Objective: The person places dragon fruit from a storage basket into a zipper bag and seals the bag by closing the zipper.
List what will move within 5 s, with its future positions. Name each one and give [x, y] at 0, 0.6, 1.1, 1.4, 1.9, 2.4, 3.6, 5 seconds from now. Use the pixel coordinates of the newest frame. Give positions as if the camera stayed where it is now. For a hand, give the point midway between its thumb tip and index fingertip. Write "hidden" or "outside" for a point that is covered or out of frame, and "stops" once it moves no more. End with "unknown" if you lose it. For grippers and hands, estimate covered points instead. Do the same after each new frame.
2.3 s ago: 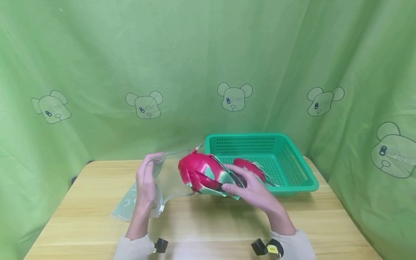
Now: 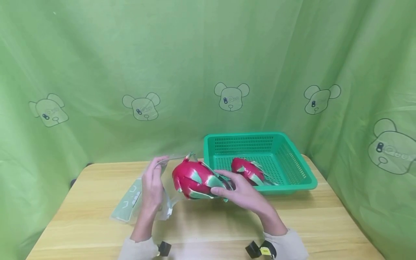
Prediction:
dragon fruit: [197, 180] [196, 183] [195, 185] [194, 184] [193, 191] [190, 195] [184, 184] [177, 182]
right hand: [222, 179] [221, 182] [220, 184] [220, 183] [216, 184] [219, 185] [211, 177] [202, 175]

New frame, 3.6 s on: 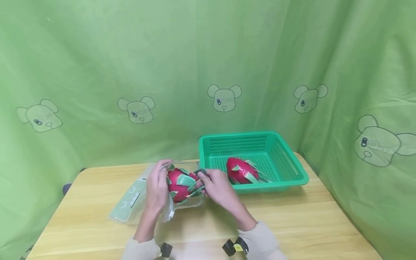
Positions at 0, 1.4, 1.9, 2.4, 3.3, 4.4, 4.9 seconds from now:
dragon fruit: [181, 184] [174, 183] [172, 181] [171, 184] [168, 186] stops
right hand: [208, 176] [199, 174] [195, 177] [193, 178] [184, 186] [183, 194] [187, 192]

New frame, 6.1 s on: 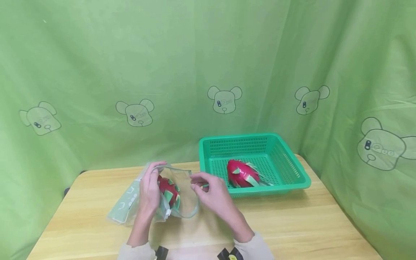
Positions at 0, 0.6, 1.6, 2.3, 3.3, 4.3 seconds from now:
clear zipper bag: [151, 196] [152, 196] [153, 196] [155, 195] [162, 194] [168, 191]
left hand: [172, 165] [172, 165] [171, 165] [168, 164] [168, 165] [162, 163]
right hand: [201, 180] [206, 179] [202, 192] [204, 189] [203, 184] [206, 171]

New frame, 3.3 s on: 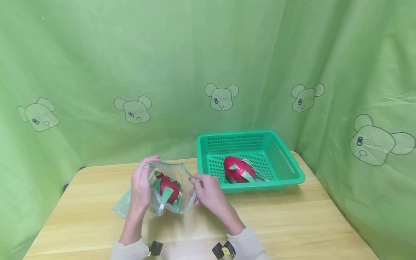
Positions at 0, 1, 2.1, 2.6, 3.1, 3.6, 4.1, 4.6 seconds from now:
dragon fruit: [167, 189] [158, 191] [163, 189] [166, 187] [169, 191] [164, 193] [158, 189] [158, 191]
clear zipper bag: [160, 189] [165, 187] [160, 180] [159, 174] [159, 169] [156, 169] stops
left hand: [165, 162] [160, 159] [151, 147] [145, 141] [144, 136] [142, 127] [141, 121] [145, 124]
right hand: [200, 179] [203, 167] [200, 151] [198, 142] [197, 129] [196, 124] [194, 125] [195, 133]

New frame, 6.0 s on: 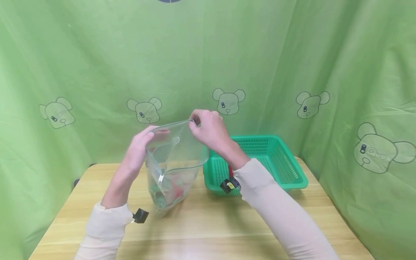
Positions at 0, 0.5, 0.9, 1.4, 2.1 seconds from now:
clear zipper bag: [173, 165] [177, 166] [180, 168] stops
left hand: [171, 131] [177, 133] [187, 138] [179, 136] [179, 134]
right hand: [201, 123] [203, 124] [202, 125] [201, 127] [210, 132]

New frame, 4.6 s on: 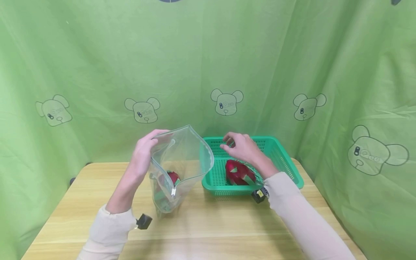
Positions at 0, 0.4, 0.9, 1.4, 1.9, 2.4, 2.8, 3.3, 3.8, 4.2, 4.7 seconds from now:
right hand: [232, 144] [233, 147] [233, 150] [234, 154] [235, 157] [236, 159] [236, 162] [236, 167] [237, 169] [238, 170] [244, 174]

